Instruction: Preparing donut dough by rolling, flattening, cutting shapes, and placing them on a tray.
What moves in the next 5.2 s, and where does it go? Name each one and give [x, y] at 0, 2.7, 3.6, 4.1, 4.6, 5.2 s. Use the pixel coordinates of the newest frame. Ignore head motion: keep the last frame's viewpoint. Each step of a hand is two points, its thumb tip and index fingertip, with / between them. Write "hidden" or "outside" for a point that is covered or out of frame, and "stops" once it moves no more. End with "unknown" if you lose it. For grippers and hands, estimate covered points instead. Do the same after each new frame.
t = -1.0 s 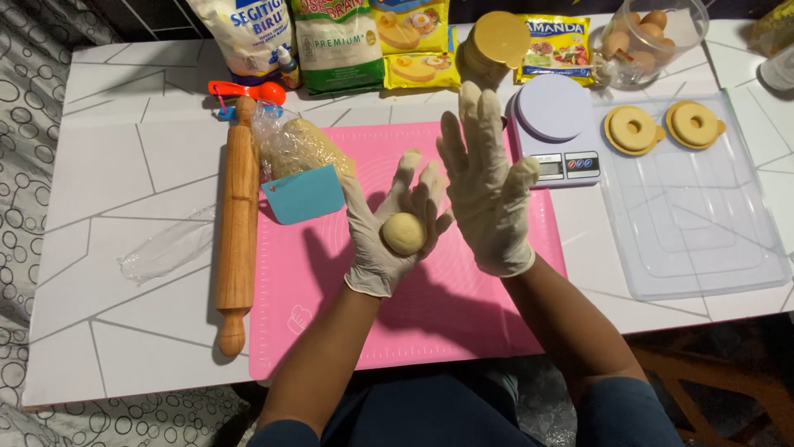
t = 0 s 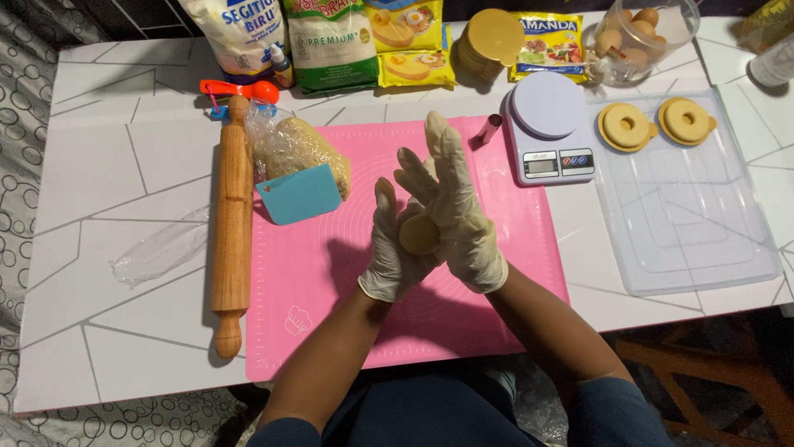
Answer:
small round piece of dough: [418, 235] [418, 215] [425, 216] [419, 220] [414, 224] [417, 228]
left hand: [377, 188]/[432, 202] [394, 159]/[421, 127] [362, 173]/[404, 143] [360, 171]/[407, 144] [339, 173]/[412, 141] [350, 173]/[420, 149]
right hand: [460, 189]/[464, 116] [433, 184]/[439, 114] [434, 176]/[443, 107] [401, 238]/[396, 159] [526, 161]/[510, 109] [481, 240]/[462, 139]

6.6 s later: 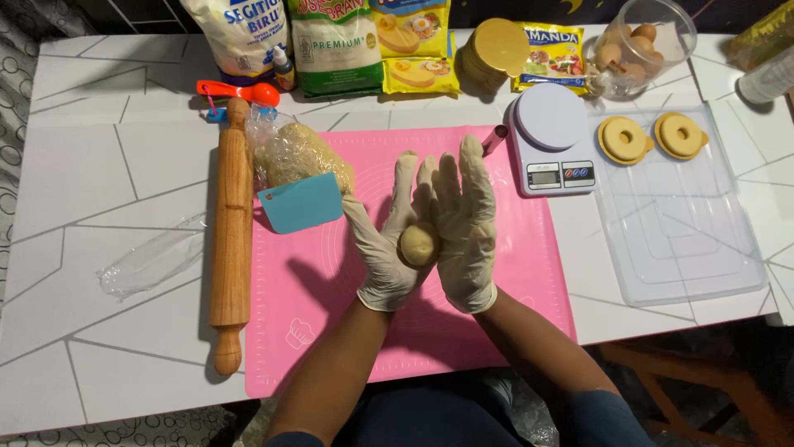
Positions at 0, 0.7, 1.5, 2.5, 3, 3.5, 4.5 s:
small round piece of dough: [418, 243] [394, 227] [387, 224] [394, 230] [435, 230] [409, 243] [413, 246]
round gold mini cake board: [500, 43] [497, 39] [512, 30] [412, 245] stops
left hand: [344, 201]/[414, 158] [314, 194]/[373, 141] [307, 189]/[369, 137] [321, 204]/[347, 138] [352, 183]/[361, 147] [399, 203]/[379, 153] [393, 255]/[392, 206]
right hand: [477, 192]/[471, 143] [466, 53]/[514, 36] [499, 59]/[530, 15] [442, 212]/[416, 190] [432, 235]/[429, 207] [404, 256]/[391, 226] [411, 283]/[417, 221]

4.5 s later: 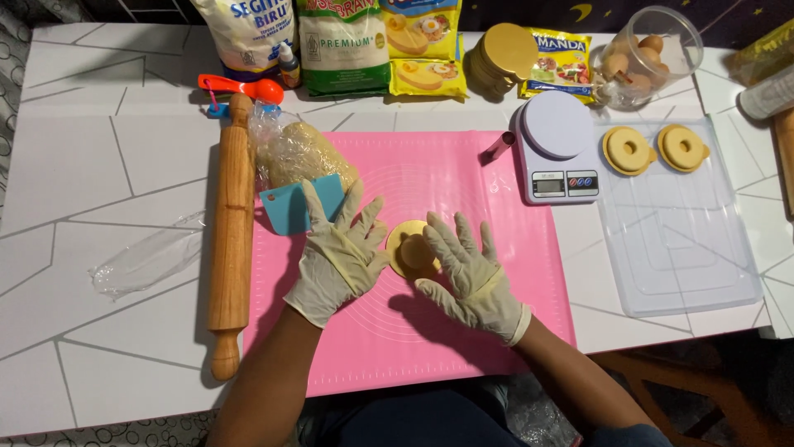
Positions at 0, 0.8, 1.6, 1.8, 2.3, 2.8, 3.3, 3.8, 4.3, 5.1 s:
left hand: [395, 261]/[396, 211] [394, 265]/[390, 235] [394, 266]/[394, 236] [394, 265]/[395, 234] [396, 268]/[391, 233] stops
right hand: [413, 290]/[421, 227] [405, 299]/[410, 239] [400, 300]/[400, 243] [401, 296]/[402, 242] [406, 293]/[406, 236] [401, 301]/[397, 245] [399, 291]/[397, 238] [400, 300]/[399, 245] [399, 290]/[397, 239] [407, 282]/[404, 230]

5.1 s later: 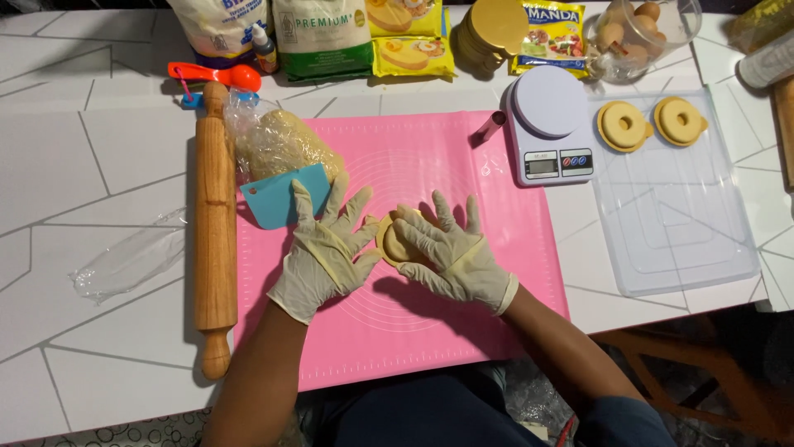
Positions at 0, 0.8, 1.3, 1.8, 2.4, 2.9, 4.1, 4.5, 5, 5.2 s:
right hand: [399, 272]/[394, 218] [399, 288]/[397, 231] [392, 293]/[392, 236] [396, 273]/[388, 230] [387, 268]/[383, 224] [396, 257]/[388, 215] [386, 291]/[382, 240] [390, 292]/[388, 238] [396, 293]/[395, 241] [402, 286]/[400, 234]

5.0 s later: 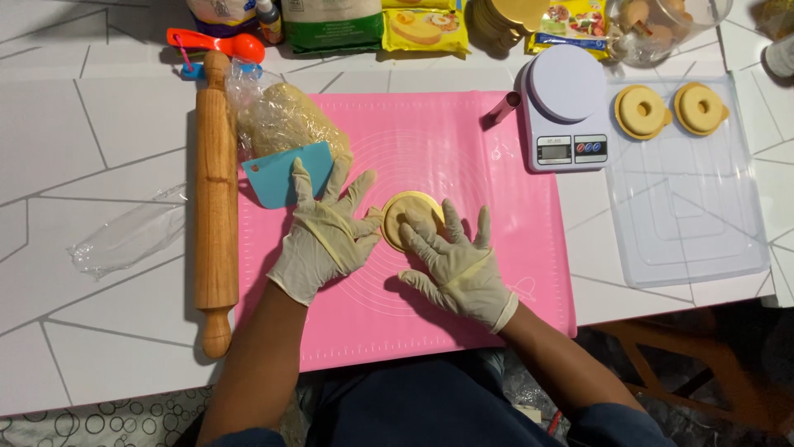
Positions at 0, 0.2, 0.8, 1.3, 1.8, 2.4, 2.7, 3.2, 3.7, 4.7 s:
left hand: [379, 245]/[387, 216] [381, 238]/[387, 201] [392, 227]/[383, 174] [383, 257]/[388, 199] [377, 245]/[386, 216] [372, 218]/[382, 187] [378, 246]/[385, 216] [377, 245]/[384, 213] [370, 232]/[385, 202] [376, 242]/[380, 203]
right hand: [399, 279]/[399, 226] [405, 271]/[404, 219] [411, 255]/[407, 212] [405, 242]/[401, 200] [388, 246]/[384, 200] [392, 271]/[392, 219] [404, 263]/[403, 209] [415, 274]/[412, 198] [406, 268]/[403, 196] [383, 278]/[388, 215]

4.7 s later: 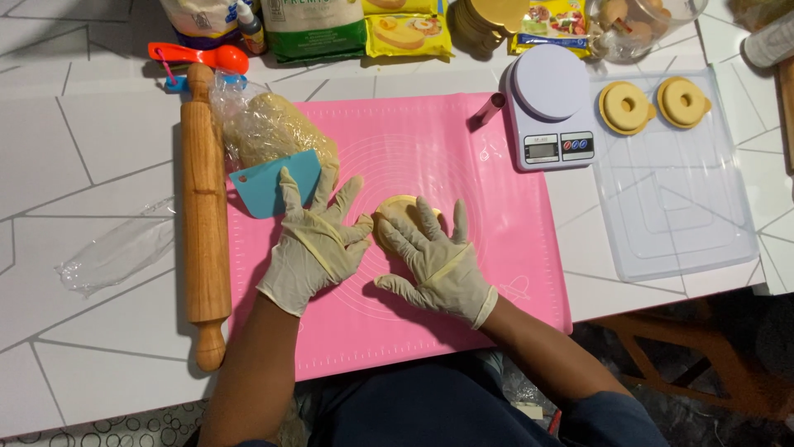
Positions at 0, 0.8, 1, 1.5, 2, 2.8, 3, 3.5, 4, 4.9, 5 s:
left hand: [369, 248]/[371, 208] [377, 260]/[382, 222] [376, 235]/[376, 201] [366, 251]/[377, 227] [356, 229]/[361, 218] [360, 213]/[359, 204] [359, 213]/[359, 200] [364, 218]/[361, 202] [367, 218]/[364, 198] [365, 216]/[355, 210] [365, 219]/[359, 203]
right hand: [377, 284]/[379, 221] [393, 261]/[396, 207] [383, 262]/[386, 201] [379, 262]/[381, 204] [370, 277]/[369, 216] [380, 283]/[378, 225] [381, 284]/[380, 228] [394, 278]/[395, 220] [397, 268]/[396, 212] [372, 261]/[375, 204] [373, 257]/[375, 203]

